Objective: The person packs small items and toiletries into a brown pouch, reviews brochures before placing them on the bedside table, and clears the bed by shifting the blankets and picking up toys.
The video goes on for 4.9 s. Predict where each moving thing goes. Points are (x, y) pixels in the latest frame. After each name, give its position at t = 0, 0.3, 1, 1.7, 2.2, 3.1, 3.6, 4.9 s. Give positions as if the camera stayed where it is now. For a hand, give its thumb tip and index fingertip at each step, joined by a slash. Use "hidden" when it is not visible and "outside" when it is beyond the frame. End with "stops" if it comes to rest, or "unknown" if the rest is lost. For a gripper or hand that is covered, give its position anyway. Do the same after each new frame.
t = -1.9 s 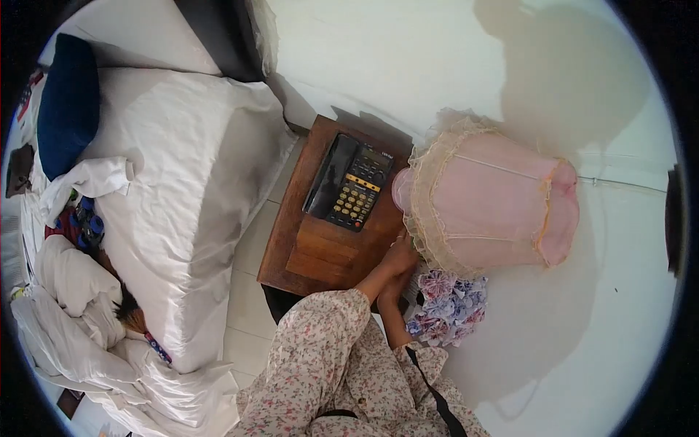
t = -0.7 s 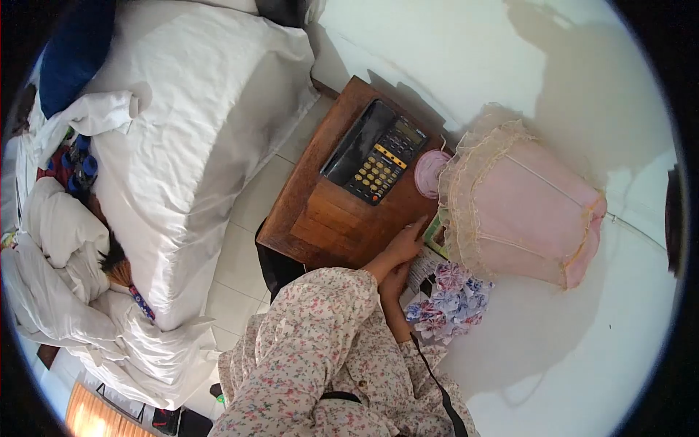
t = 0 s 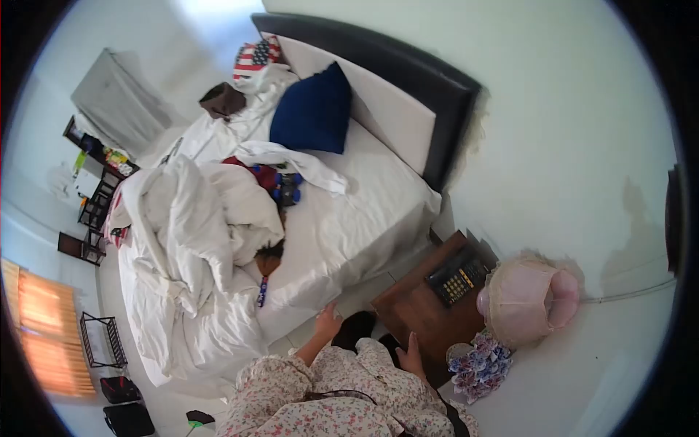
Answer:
white duvet: (194, 235) (194, 235) (194, 235) (191, 237) (157, 251) (172, 237) stops
left hand: (339, 317)/(335, 300) (309, 323)/(298, 306) (227, 307)/(214, 298) (181, 248)/(184, 251) (76, 329)/(79, 331) (157, 311)/(154, 324) (163, 238)/(156, 240) (149, 287)/(150, 286)
right hand: (398, 349)/(414, 332) (401, 332)/(416, 313) (337, 305)/(355, 288) (295, 258)/(301, 243) (288, 246)/(295, 234) (176, 237)/(179, 234) (189, 276)/(180, 271) (288, 160)/(294, 161)

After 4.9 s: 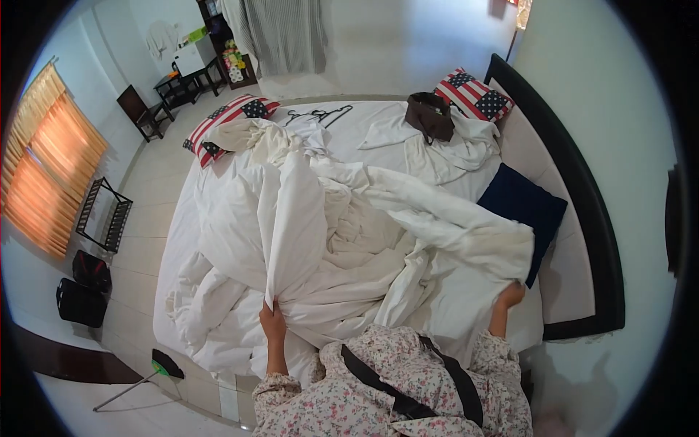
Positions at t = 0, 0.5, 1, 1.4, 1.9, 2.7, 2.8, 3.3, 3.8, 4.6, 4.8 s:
white duvet: (322, 246) (328, 250) (344, 268) (354, 249) (375, 245) (366, 240) (378, 229) (360, 220) (447, 202) stops
small blue toy piece: (456, 235) (456, 235) (456, 235) (456, 235) (456, 235) (456, 235) (456, 235) (457, 235) (458, 243) (381, 288) (385, 292)
left hand: (275, 299)/(273, 295) (277, 298)/(275, 295) (278, 297)/(275, 292) (334, 283)/(308, 265) (352, 274)/(344, 261) (297, 317)/(279, 298) (315, 298)/(288, 291) (308, 308)/(302, 305) (318, 291)/(294, 283) (387, 266)/(384, 278) (391, 270)/(387, 283)
right hand: (517, 282)/(516, 281) (507, 275)/(509, 267) (336, 312)/(325, 299) (358, 327)/(349, 318) (414, 308)/(434, 295) (355, 306)/(350, 290) (370, 297)/(365, 287) (454, 237)/(466, 235) (454, 241)/(463, 241) (463, 234)/(471, 226) (481, 235)/(486, 226)

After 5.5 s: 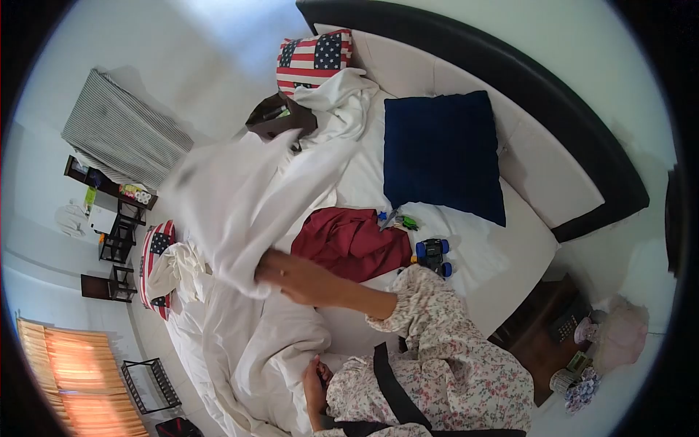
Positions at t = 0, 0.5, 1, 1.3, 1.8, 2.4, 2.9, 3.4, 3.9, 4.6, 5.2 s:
white shirt: (246, 202) (265, 277) stops
small blue toy piece: hidden hidden hidden (330, 358) (331, 361) (339, 347) (337, 335) (340, 348) (332, 347) (327, 351) (332, 360)
small blue toy piece: (382, 216) (382, 216) (351, 281) (327, 327) (326, 352) (330, 339) (327, 328) (327, 333) (328, 338) (326, 341) (331, 349)
gray toy blade: (389, 220) (389, 220) (389, 220) (389, 220) (389, 220) (385, 224) (323, 283) (313, 315) (293, 306) (299, 320) (307, 332)
left hand: (315, 358)/(320, 371) (312, 369)/(320, 380) (312, 359)/(325, 370) (303, 336)/(327, 335) (316, 340)/(328, 344) (321, 329)/(333, 330) (316, 318)/(330, 316) (333, 321)/(340, 331) (321, 321)/(334, 334) (314, 325)/(328, 330) (322, 333)/(333, 339)
right hand: (281, 289)/(258, 277) (363, 223)/(363, 219) (381, 223)/(380, 220) (331, 333)/(322, 319) (380, 289)/(377, 279) (395, 232)/(399, 227) (341, 299)/(341, 297) (343, 271)/(339, 272) (404, 225)/(403, 220) (332, 332)/(323, 321) (415, 244)/(418, 238)

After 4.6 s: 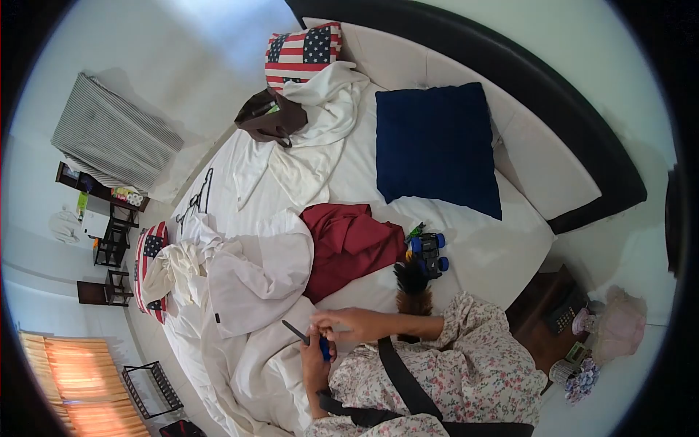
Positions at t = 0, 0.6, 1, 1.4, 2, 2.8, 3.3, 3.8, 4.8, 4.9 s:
toy truck with blue wheels: (428, 255) (428, 255) (428, 255) (428, 255) (428, 255) (431, 259) (445, 243) (302, 382) outside outside
gray toy blade: (295, 331) (303, 340) (308, 322) (299, 334) (303, 326) (289, 360) (279, 365) hidden hidden hidden
green toy piece: (416, 231) (409, 217) (406, 211) (381, 244) (308, 327) (305, 348) (299, 351) hidden hidden hidden
left hand: (311, 326)/(326, 331) (320, 334)/(331, 340) (321, 320)/(331, 319) (319, 329)/(328, 327) (315, 321)/(329, 328) (317, 343)/(319, 341) (312, 343)/(316, 340) (313, 363)/(319, 363) outside outside
right hand: (329, 333)/(320, 323) (410, 239)/(413, 232) (409, 218)/(407, 202) (403, 223)/(401, 217) (329, 338)/(313, 313) (427, 256)/(434, 255) (442, 238)/(439, 235) (324, 364)/(313, 343) (350, 347)/(345, 343) (356, 349)/(353, 345)

